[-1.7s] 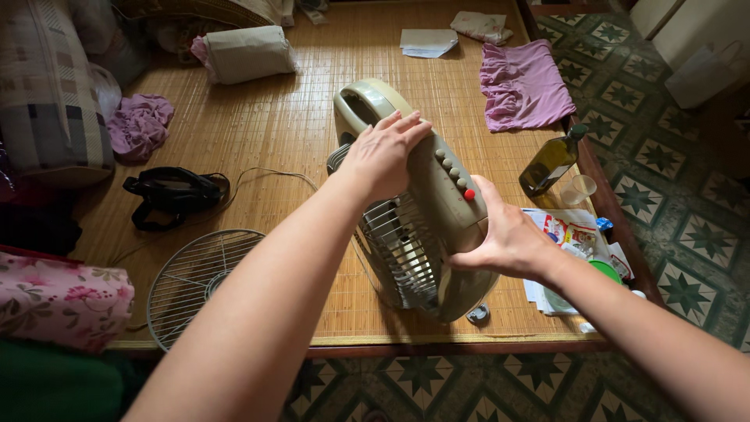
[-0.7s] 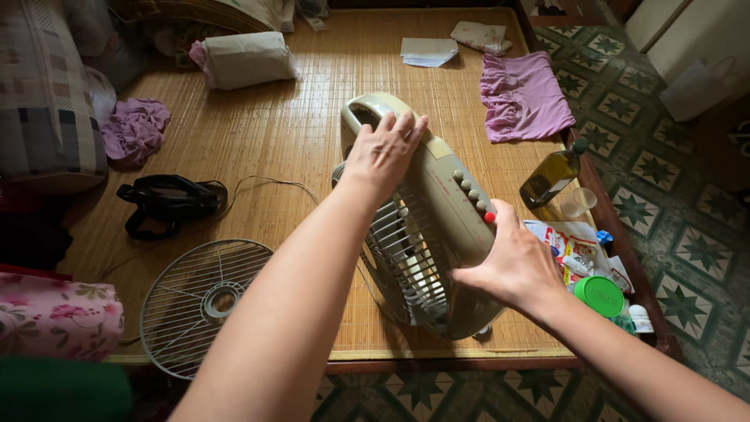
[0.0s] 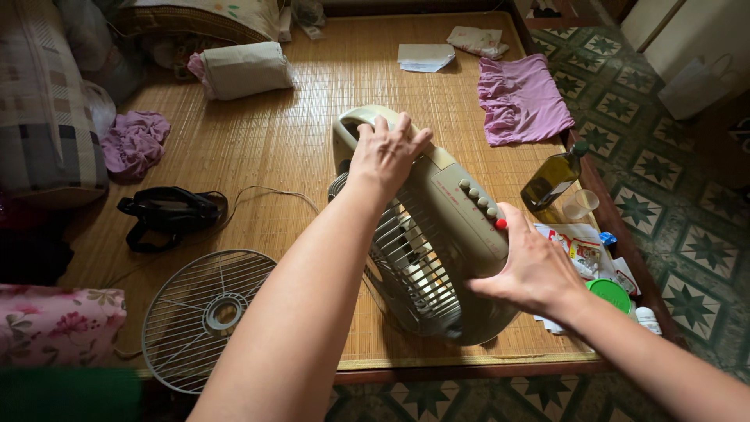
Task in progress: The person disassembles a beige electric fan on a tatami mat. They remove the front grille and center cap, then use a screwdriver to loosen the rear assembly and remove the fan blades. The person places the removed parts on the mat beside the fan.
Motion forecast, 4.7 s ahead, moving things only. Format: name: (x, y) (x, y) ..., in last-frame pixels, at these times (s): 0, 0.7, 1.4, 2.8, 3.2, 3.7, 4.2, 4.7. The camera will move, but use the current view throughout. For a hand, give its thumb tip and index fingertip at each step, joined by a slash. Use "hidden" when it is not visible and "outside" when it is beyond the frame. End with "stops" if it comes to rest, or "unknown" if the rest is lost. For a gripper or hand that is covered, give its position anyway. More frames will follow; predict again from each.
beige electric box fan: (424, 232) (420, 236) (423, 238) (416, 243) (413, 241) (410, 242) (406, 247) (402, 246)
left hand: (392, 155)/(427, 132) (392, 161)/(412, 140) (393, 168)/(401, 140) (380, 172)/(376, 155) (376, 189)/(377, 155) (379, 182)/(373, 157) (378, 193)/(368, 163) (379, 202)/(367, 171)
right hand: (473, 283)/(502, 198) (487, 277)/(497, 189) (491, 275)/(493, 186) (501, 263)/(480, 181) (507, 254)/(480, 172) (512, 246)/(479, 169) (515, 243)/(483, 171) (518, 234)/(481, 168)

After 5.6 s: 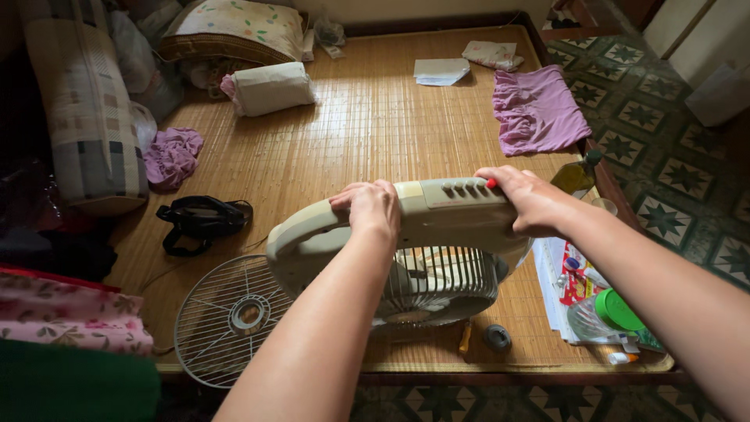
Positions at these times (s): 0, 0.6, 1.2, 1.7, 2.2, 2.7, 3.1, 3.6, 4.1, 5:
left hand: (381, 209)/(363, 180) (368, 212)/(367, 177) (374, 245)/(388, 179) (354, 221)/(384, 169) (396, 226)/(372, 176) (416, 253)/(390, 187) (421, 241)/(382, 181) (434, 213)/(393, 177) (442, 294)/(431, 268) (417, 311)/(413, 316)
right hand: (516, 232)/(479, 175) (513, 236)/(477, 175) (514, 238)/(481, 178) (512, 233)/(503, 162) (490, 241)/(478, 179) (491, 275)/(476, 227) (485, 308)/(476, 291) (476, 333)/(482, 327) (442, 334)/(447, 320) (449, 351)/(442, 342)

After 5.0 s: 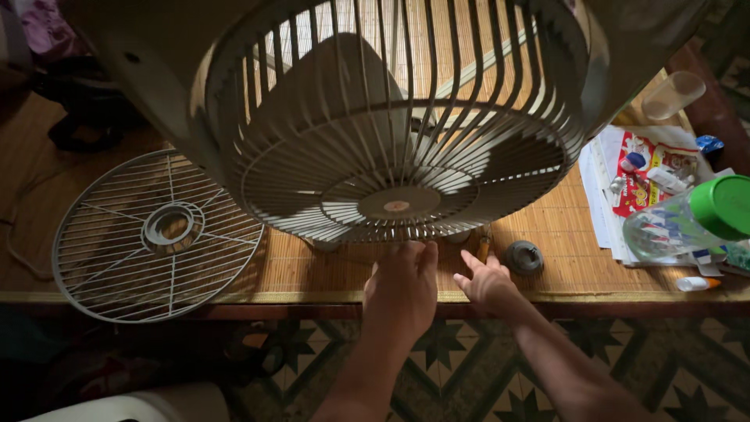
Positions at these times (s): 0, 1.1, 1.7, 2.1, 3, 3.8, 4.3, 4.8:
orange-handled screwdriver: (483, 250) (489, 277) (502, 285) (498, 375) (511, 363) (527, 292) (585, 188) (534, 208)
left hand: (433, 246)/(423, 253) (435, 248)/(436, 222) (461, 235)/(463, 261) (452, 242)/(446, 260) (414, 92)/(407, 223) (298, 12)/outside (375, 85)/outside (369, 34)/outside
right hand: (466, 290)/(455, 277) (489, 290)/(481, 274) (493, 294)/(497, 264) (470, 322)/(466, 295) (459, 247)/(451, 219) (475, 232)/(460, 166) (512, 194)/(534, 87) (514, 227)/(525, 197)

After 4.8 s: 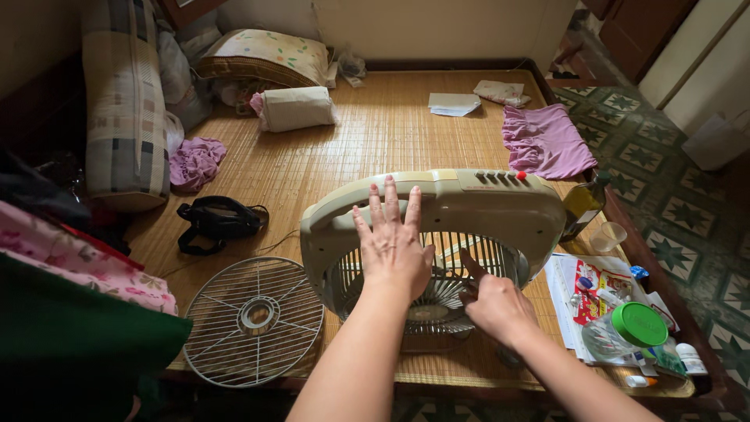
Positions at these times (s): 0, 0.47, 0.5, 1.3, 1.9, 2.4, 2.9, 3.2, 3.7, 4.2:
beige electric box fan: (430, 252) (430, 254) (430, 252) (424, 247) (424, 243) (421, 236) (420, 232) (418, 231) (421, 230) (425, 236)
orange-handled screwdriver: (471, 290) (471, 288) (471, 287) (471, 282) (472, 276) (470, 269) (470, 263) (470, 261) (471, 261) (467, 257)
left hand: (430, 248)/(413, 186) (428, 250)/(418, 182) (429, 249)/(418, 183) (420, 235)/(425, 174) (419, 233)/(425, 168) (416, 220)/(421, 160) (412, 213)/(419, 157) (413, 209)/(418, 156) (418, 205)/(418, 157) (422, 201)/(416, 157)
right hand: (477, 305)/(483, 294) (466, 295)/(463, 255) (465, 294)/(464, 256) (462, 288)/(460, 251) (463, 282)/(461, 246) (463, 277)/(460, 242) (466, 270)/(455, 226) (463, 266)/(455, 224) (468, 266)/(458, 231) (465, 262)/(457, 231)

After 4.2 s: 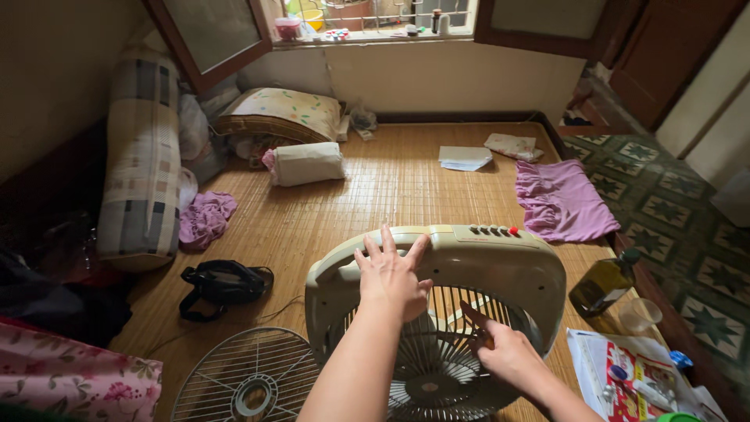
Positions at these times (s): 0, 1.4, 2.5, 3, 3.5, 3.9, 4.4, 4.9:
beige electric box fan: (434, 319) (435, 303) stops
orange-handled screwdriver: (482, 339) (476, 311) (461, 298) hidden hidden hidden hidden hidden
left hand: (429, 284)/(423, 233) (421, 263)/(404, 217) (413, 242)/(404, 236) (409, 246)/(402, 225) (411, 252)/(404, 236) stops
right hand: (480, 347)/(471, 306) (473, 321)/(476, 299) (450, 293)/(452, 294) (449, 289)/(461, 289) (444, 288)/(460, 289) (445, 287)/(461, 291) (447, 288)/(460, 296) (449, 285)/(452, 297)

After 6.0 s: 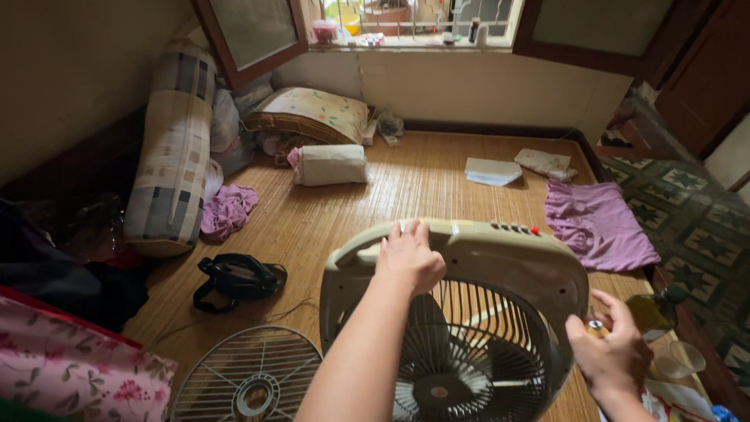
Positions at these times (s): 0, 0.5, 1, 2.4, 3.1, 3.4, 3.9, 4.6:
beige electric box fan: (452, 322) (455, 323) (459, 323) (449, 308) (451, 303) stops
orange-handled screwdriver: (595, 327) (594, 344) (580, 361) hidden hidden outside outside outside
left hand: (431, 254)/(420, 220) (436, 259)/(415, 215) (438, 259)/(418, 215) (430, 250)/(420, 212) (454, 239)/(420, 214) (455, 239)/(420, 214) stops
right hand: (571, 313)/(588, 292) (574, 343)/(613, 311) (565, 348)/(592, 320) (555, 368)/(582, 342) outside outside outside outside

